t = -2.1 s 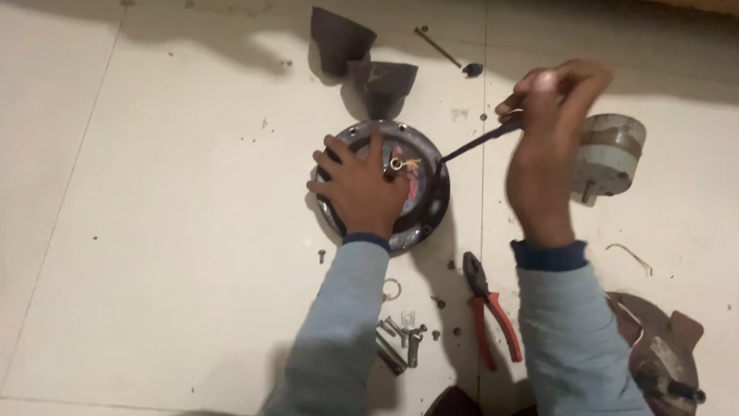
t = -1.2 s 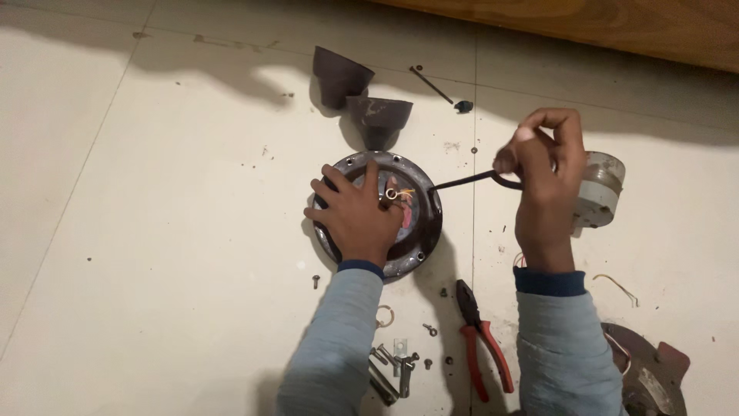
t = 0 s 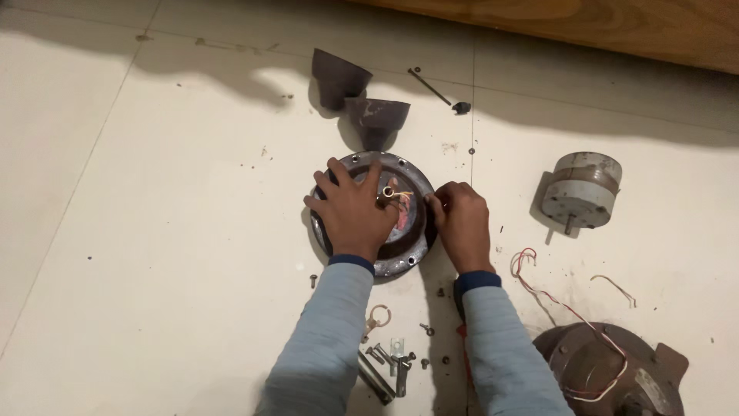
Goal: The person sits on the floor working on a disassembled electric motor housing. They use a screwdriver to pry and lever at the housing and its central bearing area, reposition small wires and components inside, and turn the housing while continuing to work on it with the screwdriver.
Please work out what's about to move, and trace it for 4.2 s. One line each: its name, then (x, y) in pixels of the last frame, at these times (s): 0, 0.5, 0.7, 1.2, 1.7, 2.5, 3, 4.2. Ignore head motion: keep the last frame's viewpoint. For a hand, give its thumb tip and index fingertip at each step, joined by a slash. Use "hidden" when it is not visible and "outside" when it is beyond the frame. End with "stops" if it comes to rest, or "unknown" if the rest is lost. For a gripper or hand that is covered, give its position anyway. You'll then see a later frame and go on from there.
black loop-handled screwdriver: hidden hidden hidden (444, 210) (444, 210) (444, 210) (444, 210) (472, 234)
left hand: (390, 206)/(372, 160) (386, 207)/(375, 156) (388, 207)/(380, 160) (391, 209)/(384, 163) (392, 204)/(385, 157) (390, 209)/(386, 165) (382, 199)/(377, 167) (379, 238)/(355, 191)
right hand: (429, 196)/(439, 197) (434, 204)/(429, 192) (436, 204)/(440, 188) (438, 210)/(438, 187) (444, 208)/(435, 200) (432, 217)/(437, 212) (424, 216)/(427, 209) (471, 244)/(476, 245)

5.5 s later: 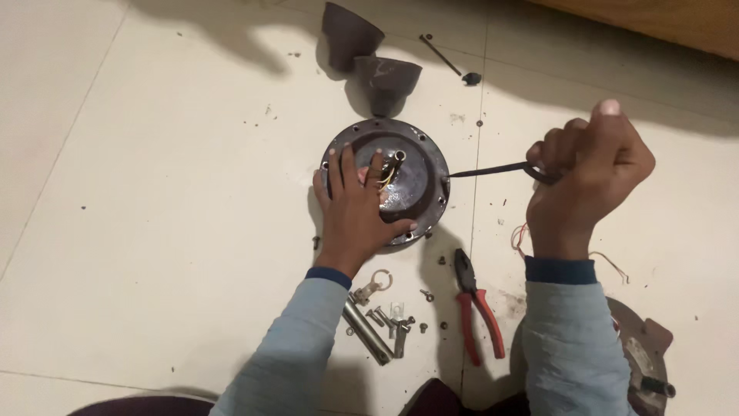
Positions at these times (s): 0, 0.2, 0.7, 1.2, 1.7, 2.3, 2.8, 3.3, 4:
black loop-handled screwdriver: (525, 166) (516, 167) (517, 167) (510, 159) (515, 161) (498, 139) (486, 143) (511, 146) (473, 141)
left hand: (413, 228)/(376, 152) (413, 229)/(377, 151) (415, 230)/(383, 153) (418, 229)/(391, 158) stops
right hand: (611, 108)/(593, 164) (586, 102)/(564, 165) (598, 108)/(556, 177) (536, 117)/(529, 156) (524, 128)/(522, 164) (565, 92)/(517, 126) (537, 105)/(510, 146) (584, 110)/(545, 139) (514, 93)/(496, 139)

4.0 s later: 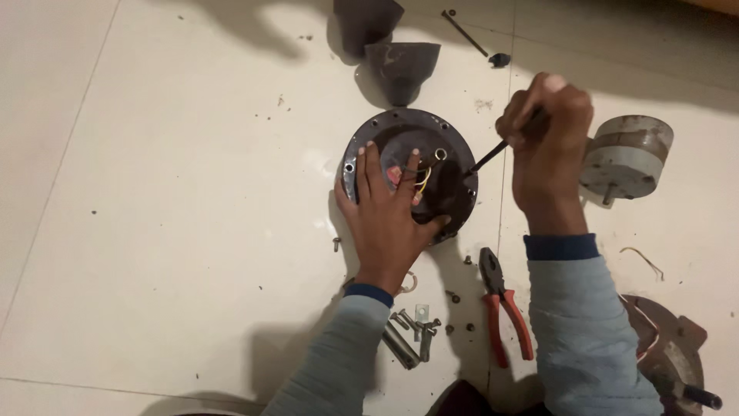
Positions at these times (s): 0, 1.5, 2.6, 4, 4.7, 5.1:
black loop-handled screwdriver: (513, 136) (528, 120) (548, 112) (569, 116) (564, 136) (566, 129)
right hand: (558, 81)/(532, 130) (617, 89)/(561, 97) (623, 69)/(608, 75) (680, 79)/(611, 83) (649, 71)/(622, 89) (669, 65)/(598, 105)

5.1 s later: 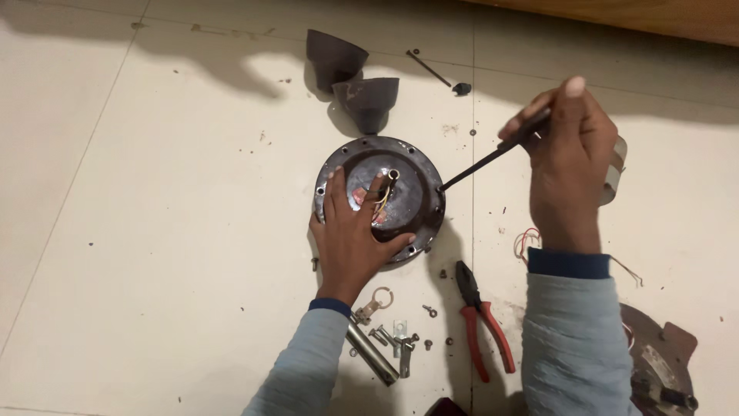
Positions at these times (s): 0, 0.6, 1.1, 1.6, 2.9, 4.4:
black loop-handled screwdriver: (508, 146) (498, 145) (512, 171) (502, 161) (515, 157) (523, 174)
right hand: (581, 83)/(534, 122) (553, 87)/(539, 112) (605, 100)/(562, 147) (557, 96)/(530, 135) (599, 101)/(568, 139) (612, 181)/(593, 161)

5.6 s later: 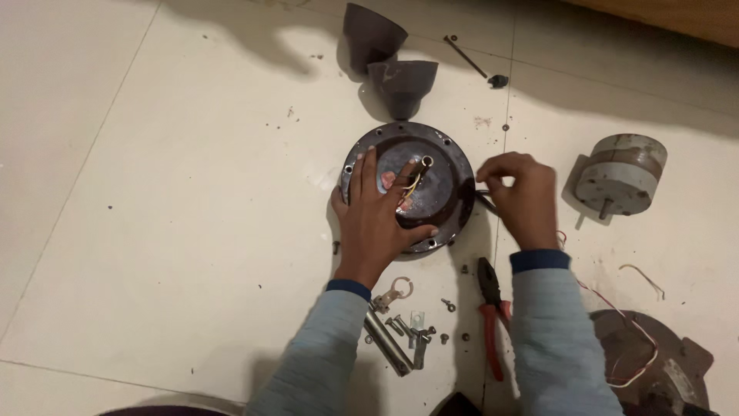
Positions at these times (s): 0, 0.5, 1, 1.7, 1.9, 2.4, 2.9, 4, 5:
left hand: (435, 236)/(415, 161) (390, 186)/(354, 132) (355, 157)/(344, 154) (363, 160)/(351, 154) (360, 157)/(346, 151) (365, 159)/(346, 150) (361, 161)/(339, 151) (360, 156)/(339, 164) (302, 168)/(330, 153)
right hand: (488, 179)/(481, 175) (482, 203)/(486, 190) (488, 183)/(463, 203) (485, 189)/(462, 209) (481, 191)/(464, 227) (480, 189)/(461, 220) (473, 191)/(455, 224) (465, 190)/(456, 222) (365, 198)/(434, 150)

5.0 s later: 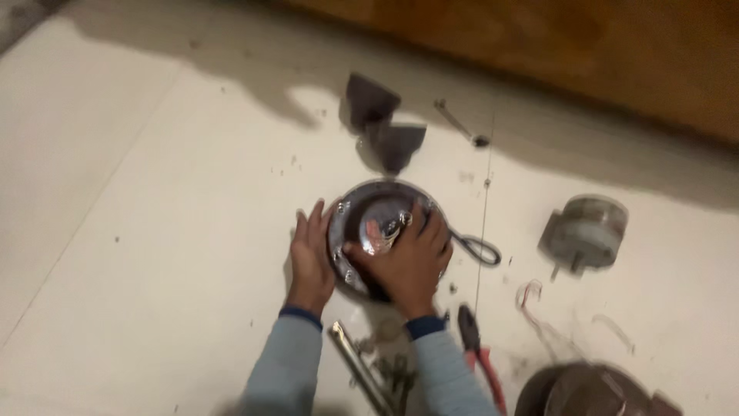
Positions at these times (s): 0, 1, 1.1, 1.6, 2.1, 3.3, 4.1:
round dark motor housing: (388, 239) (397, 229) (398, 228) (400, 229) (396, 233) (399, 238) (401, 237)
left hand: (299, 214)/(326, 200) (388, 218)/(344, 182) (391, 210)/(344, 174) (399, 209)/(347, 172) (322, 195)/(360, 197) (314, 212)/(363, 201) (323, 217)/(361, 202)
right hand: (356, 245)/(421, 204) (381, 262)/(413, 212) (378, 257)/(416, 203) (381, 264)/(416, 209) (360, 254)/(420, 209) (377, 259)/(418, 200) (380, 264)/(427, 199)

